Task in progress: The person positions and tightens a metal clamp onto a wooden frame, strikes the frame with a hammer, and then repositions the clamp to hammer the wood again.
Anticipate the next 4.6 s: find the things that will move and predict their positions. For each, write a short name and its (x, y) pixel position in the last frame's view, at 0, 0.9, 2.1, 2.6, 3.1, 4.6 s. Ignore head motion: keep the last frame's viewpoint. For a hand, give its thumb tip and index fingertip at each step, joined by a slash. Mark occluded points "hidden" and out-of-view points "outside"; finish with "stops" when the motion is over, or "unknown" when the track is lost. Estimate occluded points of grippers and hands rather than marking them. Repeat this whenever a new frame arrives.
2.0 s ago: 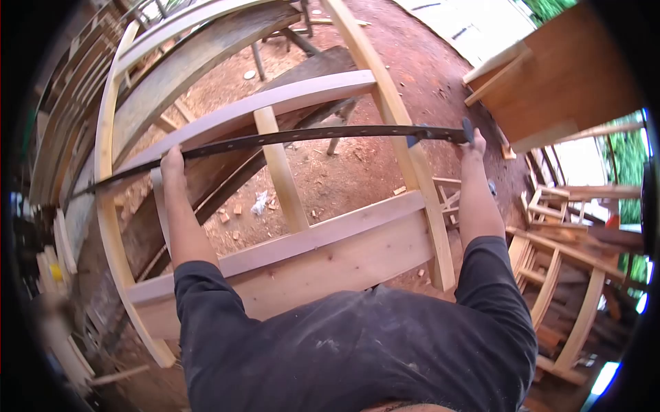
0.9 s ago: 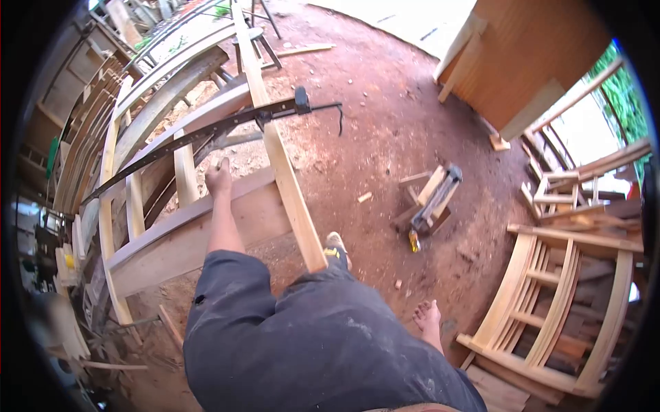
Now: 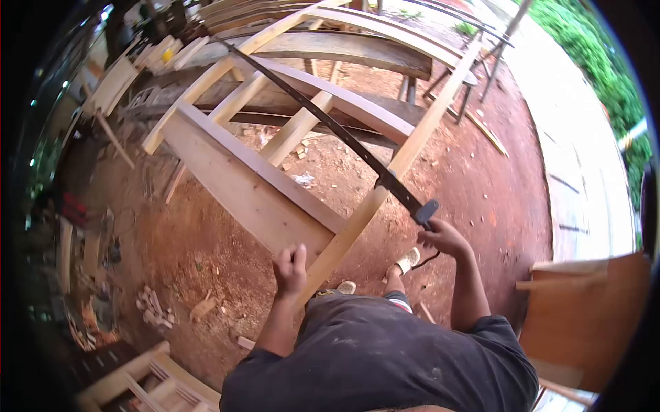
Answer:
long dark metal bar clamp: (340, 132) (397, 104) (374, 112) (384, 116) (400, 114) (410, 113)
left hand: (301, 243)/(299, 258) (407, 162)/(407, 175) (387, 92)/(393, 102) (410, 117)/(405, 137) (457, 128)/(460, 148) (455, 130)/(462, 145)
right hand: (419, 232)/(421, 230) (470, 152)/(468, 159) (471, 162)/(458, 153) (467, 164)/(459, 163) (479, 174)/(470, 177) (504, 170)/(498, 157)

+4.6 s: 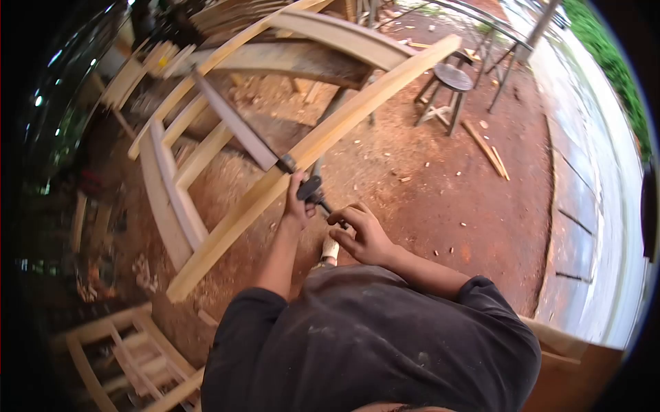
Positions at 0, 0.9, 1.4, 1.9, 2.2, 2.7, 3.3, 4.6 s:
left hand: (299, 168)/(314, 185) (302, 169)/(313, 179) (299, 167)/(317, 184) (261, 148)/(279, 162) (247, 164)/(265, 175) (301, 172)/(318, 182) (309, 180)/(324, 191) (330, 183)/(321, 183)
right hand: (336, 231)/(332, 212) (370, 206)/(356, 202) (352, 207)/(351, 197) (338, 204)/(324, 208) (337, 207)/(324, 213) (327, 250)/(317, 259) (351, 220)/(352, 199) (337, 218)/(349, 209)

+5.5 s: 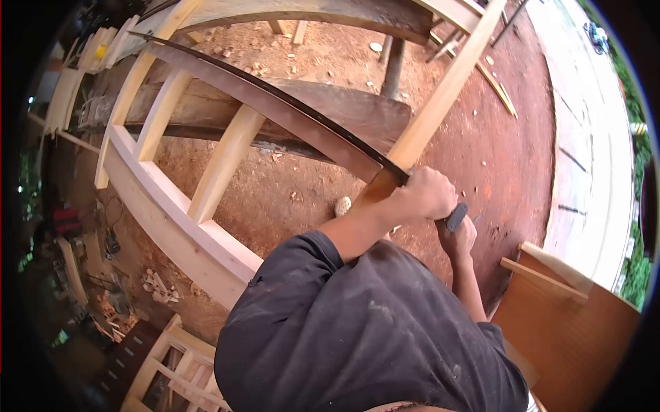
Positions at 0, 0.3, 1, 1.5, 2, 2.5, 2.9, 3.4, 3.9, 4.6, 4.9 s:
long dark metal bar clamp: (320, 122) (324, 122) (323, 122) (327, 125) (328, 123) (334, 127) (345, 134) (346, 136) (335, 129) (348, 137) (332, 125)
left hand: (454, 196)/(436, 197) (454, 196)/(436, 196) (451, 195)/(435, 196) (451, 194)/(435, 196) (452, 193)/(435, 194) (452, 191)/(437, 193) (451, 192)/(437, 193) (452, 192)/(437, 193) (475, 212)/(459, 202) (469, 210)/(460, 209) (467, 213)/(460, 209)
right hand: (436, 213)/(447, 213) (446, 219)/(448, 216) (451, 219)/(451, 214) (449, 219)/(451, 217) (449, 217)/(450, 212) (450, 216)/(451, 212) (450, 216)/(453, 214) (450, 218)/(452, 216) (484, 215)/(469, 208) (495, 219)/(494, 218) (448, 210)/(445, 214)

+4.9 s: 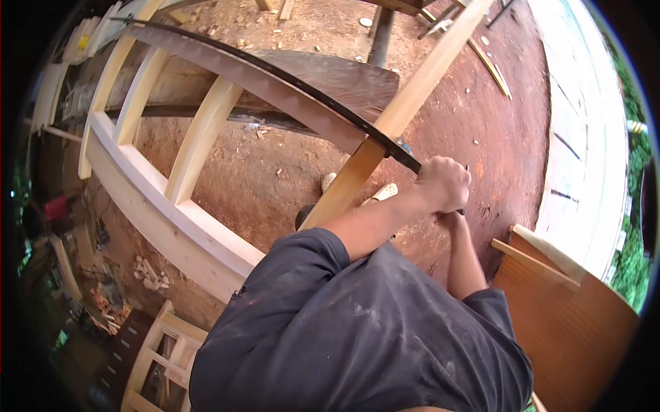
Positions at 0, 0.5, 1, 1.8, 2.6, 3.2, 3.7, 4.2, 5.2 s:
long dark metal bar clamp: (315, 95) (328, 101) (332, 106) (319, 99) (339, 99) (341, 107) (338, 113) (337, 109) (350, 116)
right hand: (439, 186)/(436, 191) (460, 205)/(448, 202) (479, 206)/(480, 201) (453, 224)/(437, 226) (466, 167)/(463, 162) (465, 197)/(465, 182) (433, 190)/(447, 186) (441, 228)/(450, 215) (428, 228)/(436, 218)

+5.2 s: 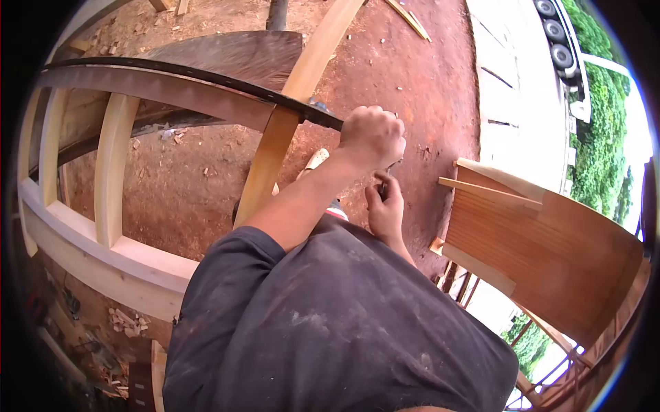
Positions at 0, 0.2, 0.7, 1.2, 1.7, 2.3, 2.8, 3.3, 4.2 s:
long dark metal bar clamp: (253, 91) (261, 85) (272, 80) (280, 70) (270, 66) (244, 95) (247, 95) (280, 69) (308, 52)
left hand: (396, 134)/(387, 133) (393, 137)/(386, 135) (393, 137)/(387, 136) (394, 139)/(388, 138) (391, 138)/(383, 137) (393, 143)/(383, 140) (396, 139)/(386, 138) (399, 144)/(394, 140) (404, 142)/(401, 139)
right hand: (368, 186)/(375, 174) (374, 178)/(376, 170) (393, 161)/(385, 174) (397, 101)/(398, 90) (397, 109)/(394, 101) (388, 154)/(387, 137) (371, 147)/(380, 135) (390, 151)/(383, 147) (390, 139)/(376, 148)

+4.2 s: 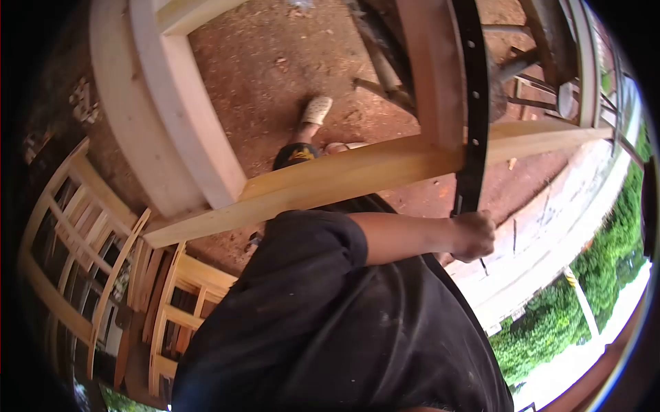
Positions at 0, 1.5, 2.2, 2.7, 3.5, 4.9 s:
claw hammer: hidden hidden hidden hidden (275, 251) (524, 227)
left hand: (472, 249)/(470, 244) (107, 190)/(111, 186) (100, 111)/(111, 113) outside/(274, 5) (394, 95)/(390, 102) (433, 34)/(406, 31)
right hand: (454, 225)/(440, 219) (424, 148)/(444, 161) (234, 235)/(254, 219) (512, 300)/(508, 288) (285, 255)/(280, 254) (517, 253)/(529, 221)

